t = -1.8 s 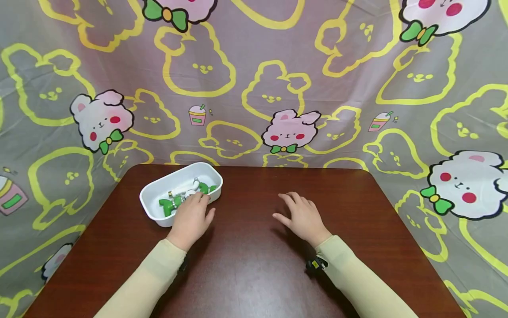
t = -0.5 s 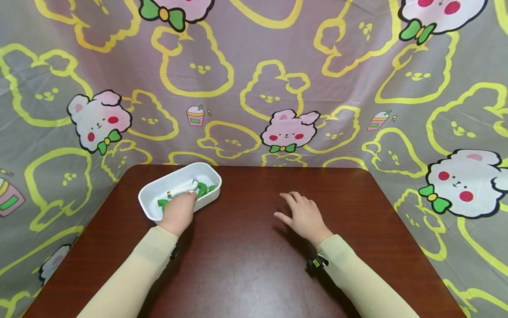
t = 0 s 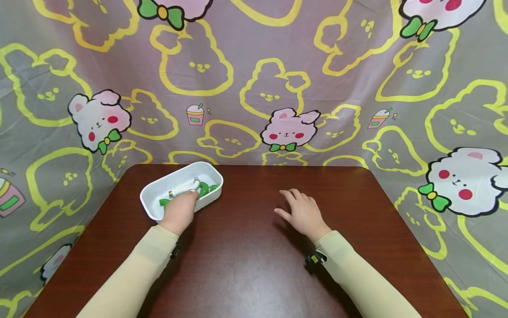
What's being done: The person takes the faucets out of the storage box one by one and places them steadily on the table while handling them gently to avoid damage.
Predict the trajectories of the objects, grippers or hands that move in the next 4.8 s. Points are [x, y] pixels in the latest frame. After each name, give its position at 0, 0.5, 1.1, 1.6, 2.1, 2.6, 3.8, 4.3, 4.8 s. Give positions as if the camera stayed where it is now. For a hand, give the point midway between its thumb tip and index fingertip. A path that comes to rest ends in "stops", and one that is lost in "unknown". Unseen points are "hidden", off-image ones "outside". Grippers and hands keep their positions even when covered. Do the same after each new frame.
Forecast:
white plastic storage box: [181, 192] [188, 191] [199, 192] [206, 192] [213, 193] [219, 194] [223, 196] stops
white faucet: [185, 187] [192, 188] [202, 188] [209, 189] [216, 190] [223, 192] [228, 194] stops
left hand: [193, 203] [201, 204] [208, 207] [215, 209] [219, 212] [222, 214] [227, 215] [215, 213] [204, 217]
right hand: [277, 201] [278, 197] [278, 194] [276, 193] [270, 195] [263, 200] [256, 208] stops

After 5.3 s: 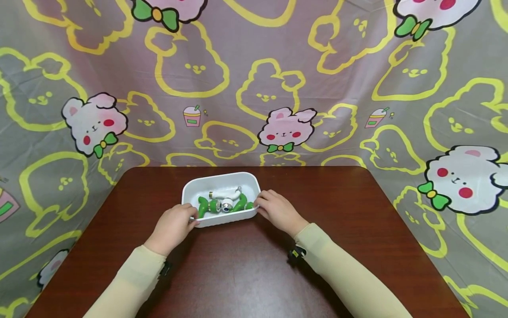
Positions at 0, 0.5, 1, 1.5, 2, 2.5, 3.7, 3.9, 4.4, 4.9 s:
white plastic storage box: [221, 199] [224, 199] [228, 199] [234, 199] [238, 200] [245, 201] [252, 203] stops
white faucet: [226, 197] [229, 197] [233, 197] [238, 197] [242, 198] [248, 199] [256, 202] stops
left hand: [196, 223] [199, 222] [204, 222] [208, 222] [212, 221] [217, 222] [225, 225] [226, 225] [226, 225] [215, 203]
right hand: [255, 209] [257, 210] [261, 211] [266, 213] [271, 215] [276, 217] [285, 221] [286, 221] [286, 222] [293, 202]

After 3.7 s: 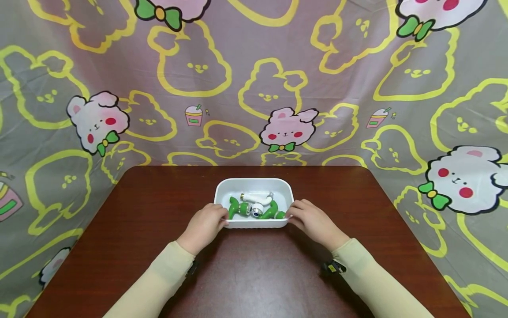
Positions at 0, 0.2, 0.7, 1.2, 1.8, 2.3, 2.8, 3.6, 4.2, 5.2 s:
left hand: [227, 225] [227, 225] [228, 224] [216, 202] [214, 202] [214, 203] [214, 206] [214, 209] [214, 210] [224, 212]
right hand: [286, 221] [287, 221] [287, 221] [294, 202] [293, 198] [293, 199] [294, 202] [296, 204] [296, 204] [294, 196]

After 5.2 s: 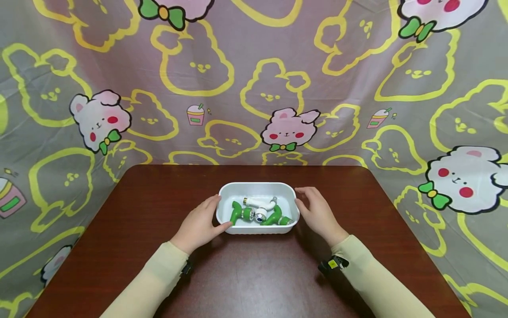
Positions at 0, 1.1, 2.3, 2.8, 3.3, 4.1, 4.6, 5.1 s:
right hand: [295, 195] [262, 204] [257, 220] [256, 222] [256, 219] [256, 217] stops

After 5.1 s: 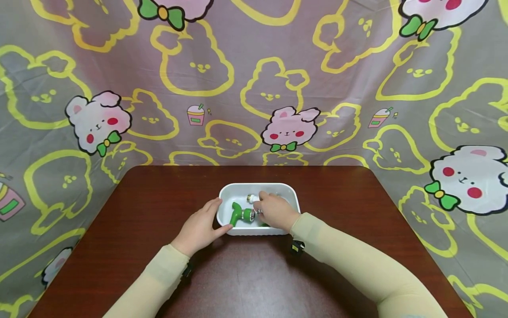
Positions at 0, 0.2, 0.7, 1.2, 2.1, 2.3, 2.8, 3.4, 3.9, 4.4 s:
white faucet: [258, 201] [258, 200] [259, 200] [260, 200] [261, 199] [263, 198] [266, 194] [277, 186] [291, 182] [303, 179]
right hand: [257, 215] [256, 213] [259, 211] [261, 211] [264, 203] [266, 202] [267, 197] [278, 186] [298, 178] [313, 175]

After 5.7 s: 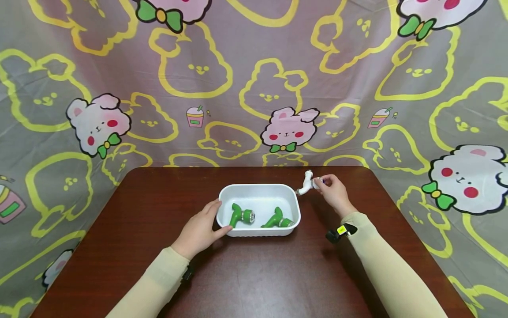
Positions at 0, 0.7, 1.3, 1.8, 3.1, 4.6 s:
white faucet: [308, 183] [305, 187] [305, 189] [305, 190] [306, 194] [307, 194]
right hand: [318, 180] [313, 185] [312, 186] [312, 187] [315, 197] [315, 195]

